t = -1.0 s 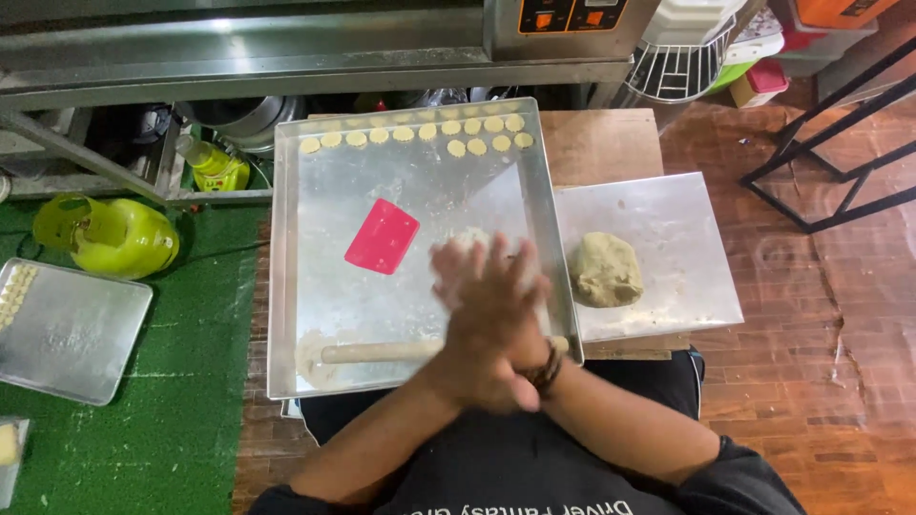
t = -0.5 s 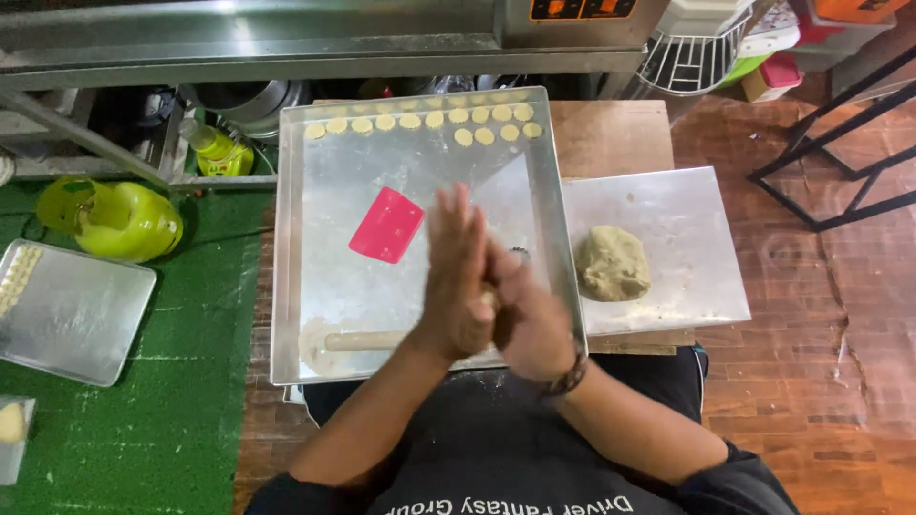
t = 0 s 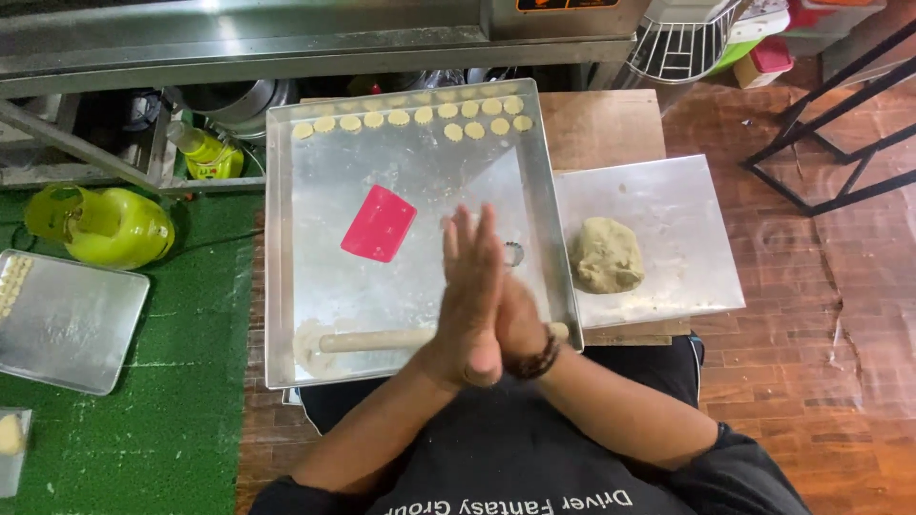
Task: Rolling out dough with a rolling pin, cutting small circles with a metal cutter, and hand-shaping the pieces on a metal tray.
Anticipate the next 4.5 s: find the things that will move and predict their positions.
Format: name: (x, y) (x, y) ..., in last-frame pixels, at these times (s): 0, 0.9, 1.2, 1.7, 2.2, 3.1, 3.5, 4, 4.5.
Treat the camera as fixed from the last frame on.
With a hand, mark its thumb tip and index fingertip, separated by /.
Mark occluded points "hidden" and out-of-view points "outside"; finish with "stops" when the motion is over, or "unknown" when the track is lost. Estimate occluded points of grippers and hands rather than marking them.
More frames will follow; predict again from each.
small pale dough ball: (483, 289) (485, 283) (473, 269) (473, 279) (478, 281) (482, 290) (477, 281) (476, 283) hidden
left hand: (481, 378)/(486, 232) (489, 306)/(489, 261) (474, 286)/(469, 255) (469, 278)/(471, 278) (474, 276)/(475, 266) (481, 305)/(481, 278) (476, 291)/(476, 266) (475, 290)/(471, 259) (495, 275)/(492, 250)
right hand: (474, 291)/(456, 259) (501, 265)/(489, 230) (483, 289)/(482, 250) (476, 291)/(476, 266) (495, 279)/(479, 273) (489, 299)/(490, 283) (489, 289)/(490, 274) (479, 289)/(486, 281) (512, 243)/(487, 237)

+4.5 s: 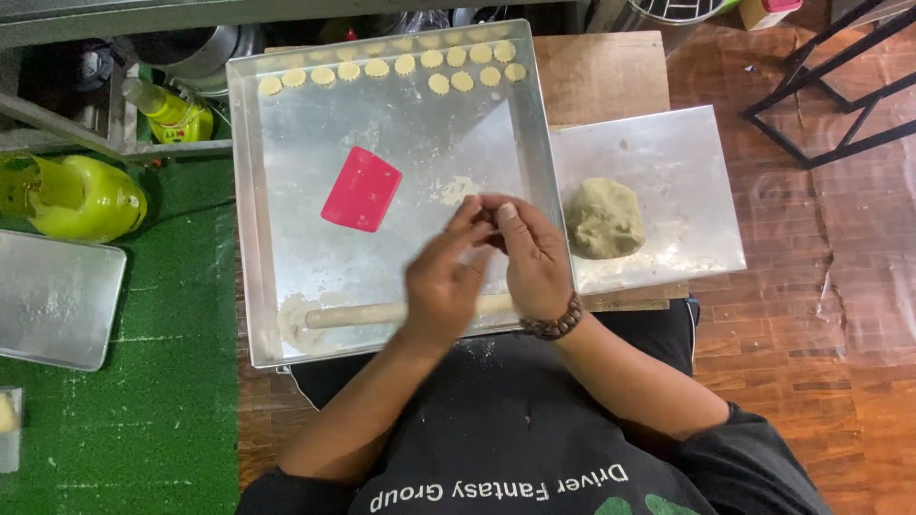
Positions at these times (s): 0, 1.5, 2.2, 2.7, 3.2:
left hand: (486, 249)/(483, 221) (516, 319)/(498, 194) (514, 305)/(485, 184) (540, 358)/(541, 239) (500, 283)/(471, 173)
right hand: (504, 213)/(477, 206) (483, 328)/(448, 244) (489, 240)/(449, 228) (510, 254)/(471, 244) (506, 253)/(461, 208)

